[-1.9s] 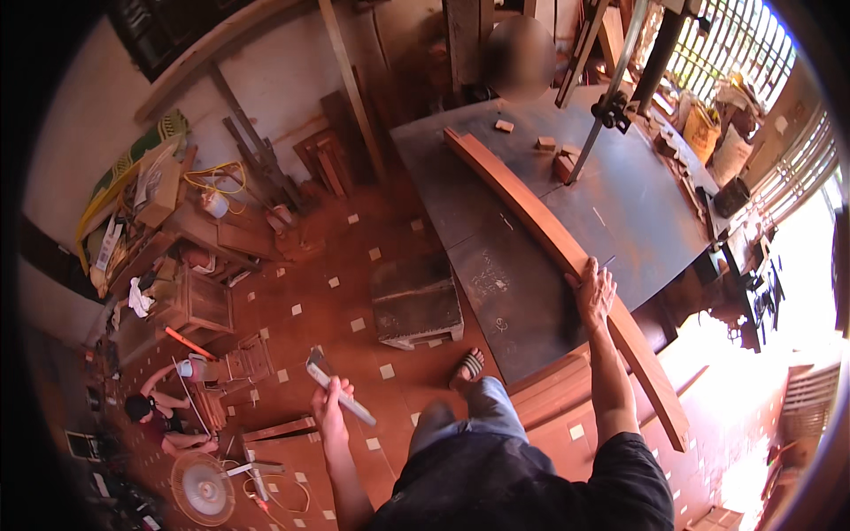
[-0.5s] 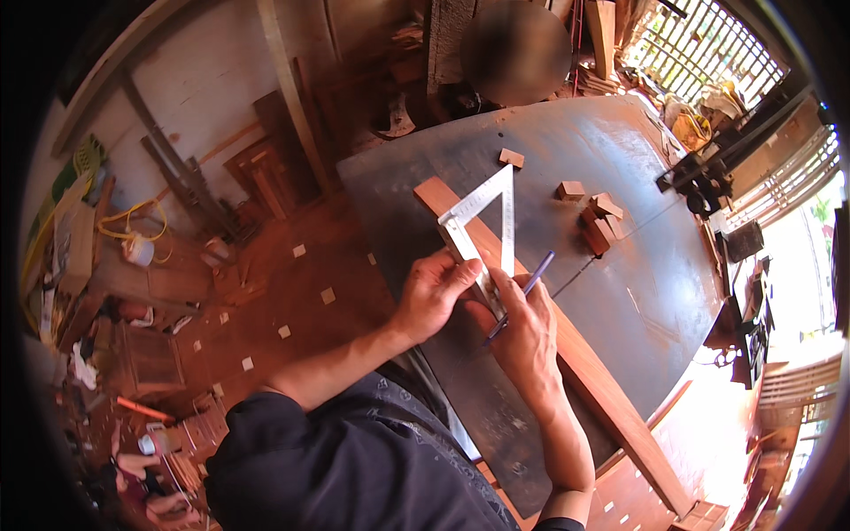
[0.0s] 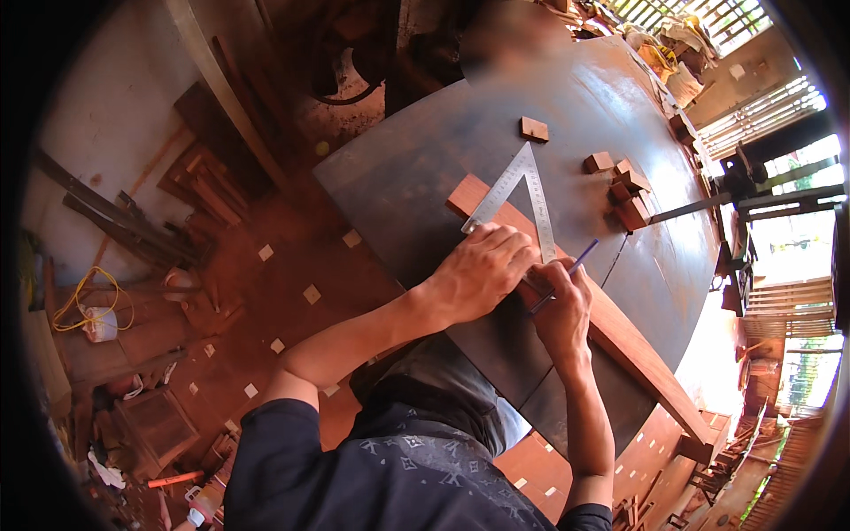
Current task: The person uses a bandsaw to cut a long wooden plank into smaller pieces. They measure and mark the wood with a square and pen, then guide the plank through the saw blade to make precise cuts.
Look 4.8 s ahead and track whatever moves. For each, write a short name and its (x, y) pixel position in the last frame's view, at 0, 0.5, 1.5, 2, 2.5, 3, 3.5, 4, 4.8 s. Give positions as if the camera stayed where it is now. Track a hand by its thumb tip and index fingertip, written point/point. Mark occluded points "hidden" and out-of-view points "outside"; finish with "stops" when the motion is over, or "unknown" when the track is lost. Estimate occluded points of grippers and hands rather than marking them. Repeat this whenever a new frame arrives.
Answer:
long wooden plank with notched end: (598, 312) (598, 312) (598, 312) (598, 312) (598, 312) (598, 312) (598, 312) (599, 330) (589, 328)
metal triangle square: (515, 212) (519, 221) (524, 230) (531, 246) (523, 234) (522, 238) (522, 231) (526, 227) (508, 241)
blue pen: (566, 275) (598, 218) (515, 163) (501, 171) (525, 140) (522, 144) (566, 195) (615, 335) (622, 357)
left hand: (520, 274)/(532, 258) (522, 278)/(532, 266) (523, 278)/(529, 271) (524, 278)/(530, 270) (517, 284)/(529, 272) (513, 283)/(529, 270) (516, 283)/(532, 268) (506, 286)/(525, 271) (515, 304)/(524, 293)
right hand: (523, 286)/(537, 269) (582, 202)/(570, 194) (494, 174)/(499, 188) (479, 191)/(489, 194) (500, 159)/(509, 167) (499, 158)/(507, 164) (541, 188)/(539, 180) (593, 341)/(615, 324) (583, 358)/(619, 351)

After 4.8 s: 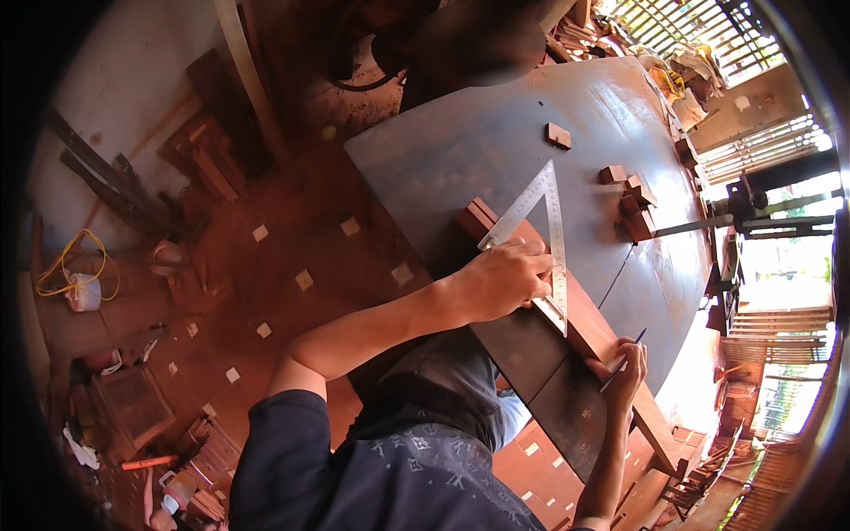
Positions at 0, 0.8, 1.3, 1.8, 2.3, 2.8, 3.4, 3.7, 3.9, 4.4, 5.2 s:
long wooden plank with notched end: (591, 332) (581, 314) (581, 314) (581, 314) (581, 314) (581, 314) (581, 314) (593, 346) (604, 357) (657, 340) (659, 323)
metal triangle square: (534, 239) (532, 239) (535, 247) (539, 251) (535, 235) (446, 124) (453, 128) stops
blue pen: (624, 360) (606, 226) (532, 179) (526, 175) (576, 153) (525, 154) (506, 170) (495, 178) stops
left hand: (533, 300)/(543, 291) (533, 291)/(533, 289) (529, 293)/(533, 290) (527, 302)/(538, 292) (522, 295)/(540, 282) (476, 161)/(477, 141) (539, 234)/(544, 189) (548, 326)/(570, 284) (580, 344)/(598, 306) (647, 327)/(655, 297) (658, 322)/(662, 293)
right hand: (586, 359)/(620, 354) (582, 221)/(573, 221) (505, 201)/(509, 203) (505, 203)/(511, 204) (538, 165)/(540, 174) (523, 177)/(526, 162) (595, 301)/(607, 285) (643, 415)/(635, 424) (654, 422)/(635, 412) (688, 395)/(680, 383) (685, 383)/(681, 373)

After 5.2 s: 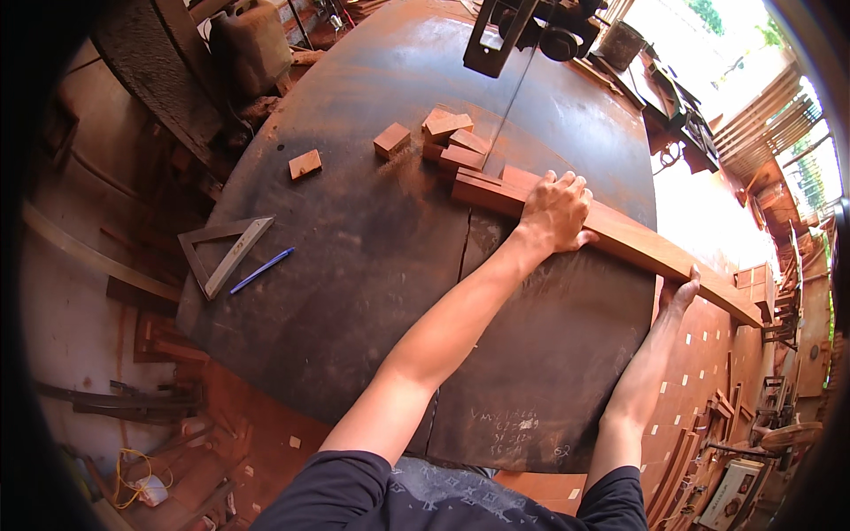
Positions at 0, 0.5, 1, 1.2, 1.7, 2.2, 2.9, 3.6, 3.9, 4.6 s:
long wooden plank with notched end: (611, 231) (617, 230) (615, 228) (618, 228) (617, 231) (618, 233) (616, 233) (617, 233) (617, 232) (615, 265)
left hand: (595, 241)/(576, 203) (595, 236)/(578, 200) (595, 236)/(578, 199) (595, 236)/(578, 198) (593, 237)/(578, 199) (594, 238)/(578, 200) (593, 240)/(579, 197) (593, 241)/(579, 198) (593, 238)/(580, 197) (587, 280)/(574, 237)

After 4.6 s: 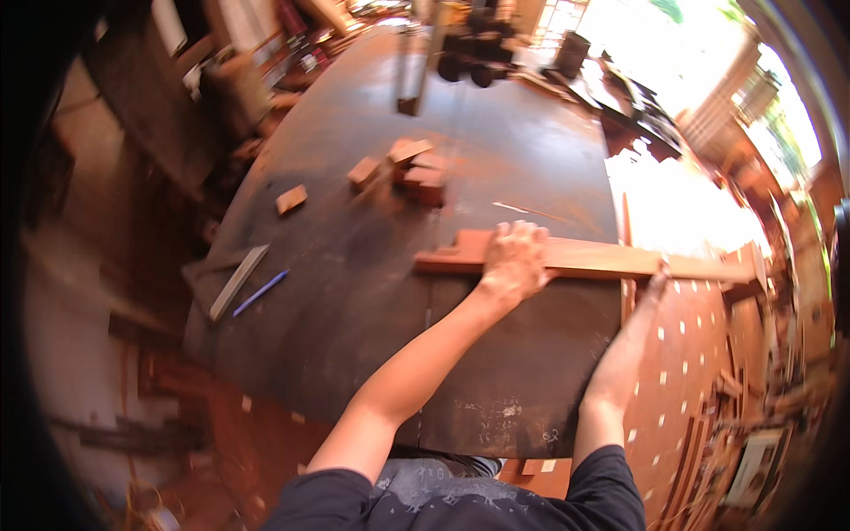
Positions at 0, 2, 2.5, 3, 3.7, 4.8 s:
long wooden plank with notched end: (584, 259) (612, 392) (642, 347) (624, 331) (630, 287) hidden
left hand: (550, 273)/(532, 237) (578, 424)/(564, 424) (614, 391)/(598, 378) (596, 383)/(583, 384) (572, 411)/(560, 407) (684, 411)/(678, 406)
right hand: (661, 254)/(647, 248) (570, 455)/(581, 452) (617, 426)/(607, 432) (591, 434)/(584, 443) (621, 385)/(615, 384) (637, 517)/(632, 516)

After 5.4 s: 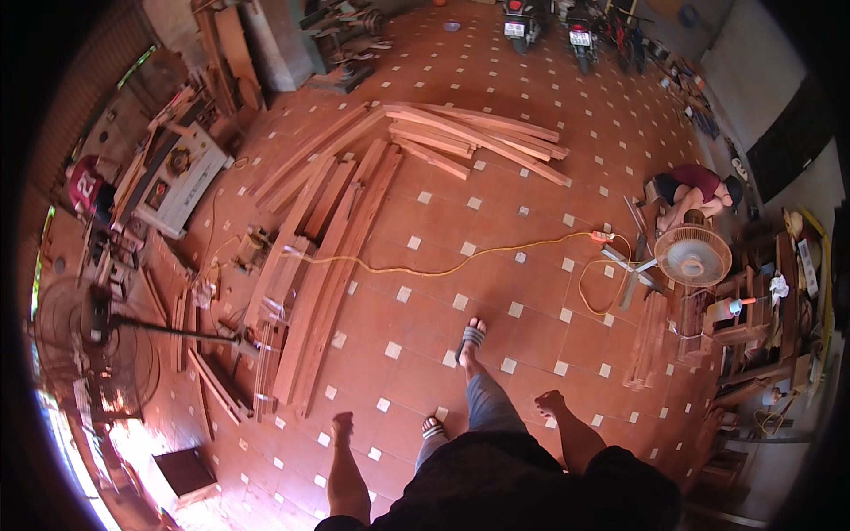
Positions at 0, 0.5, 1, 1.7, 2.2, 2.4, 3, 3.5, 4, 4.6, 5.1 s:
pair of mortised wooden beams: (485, 139) (485, 139) (485, 139) (485, 139) (480, 140) (477, 140) (467, 135) (465, 136) (473, 166) (524, 322) (509, 484)
left hand: (348, 413)/(353, 414) (404, 295)/(398, 304) (460, 183)/(456, 197) (498, 165)/(498, 181) (483, 159)/(485, 177) (478, 154)/(482, 171) (448, 150)/(461, 154) (463, 160)/(477, 157) (476, 182)/(474, 168) (536, 313)/(508, 300) (514, 466)/(482, 460)
right hand: (530, 398)/(531, 404) (542, 241)/(543, 247) (578, 229)/(577, 231) (551, 171)/(553, 158) (537, 175)/(537, 156) (537, 177)/(538, 158) (543, 174)/(543, 156) (573, 155)/(568, 138) (531, 110)/(512, 94) (481, 180)/(449, 180) (441, 352)/(405, 374)

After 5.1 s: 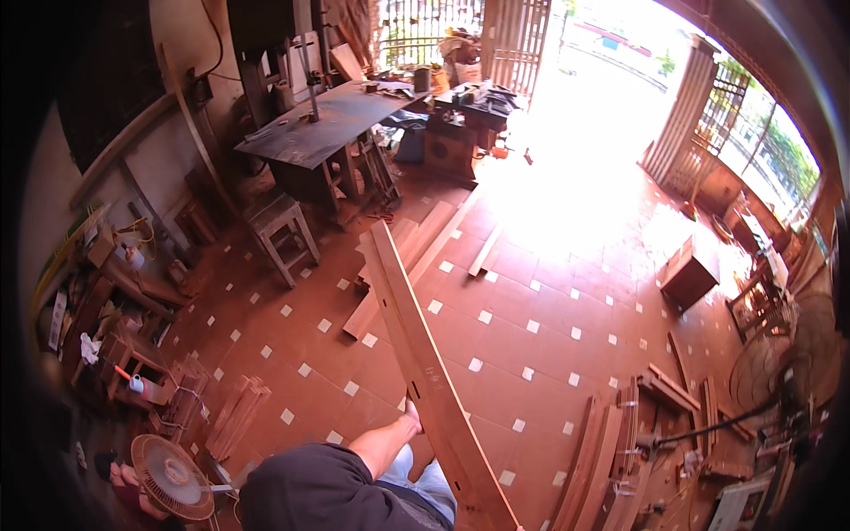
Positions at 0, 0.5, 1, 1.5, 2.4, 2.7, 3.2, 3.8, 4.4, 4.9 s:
pair of mortised wooden beams: (428, 372) (422, 209) (406, 143) (387, 116) (363, 111) stops
left hand: (411, 375)/(441, 386) (406, 217)/(433, 223) (389, 148)/(406, 156) (391, 211)/(391, 226) (370, 332)/(376, 343) (331, 339)/(337, 346) (271, 280)/(274, 289) (264, 220)/(262, 223) (265, 204)/(263, 207) (256, 200)/(254, 204)
right hand: (487, 515)/(526, 498) (492, 319)/(517, 292) (483, 195)/(495, 173) (433, 145)/(440, 130) (386, 196)/(387, 182) (361, 194)/(370, 189) (334, 175)/(345, 183) (301, 194)/(305, 202) (273, 203)/(271, 214) (267, 184)/(265, 196)

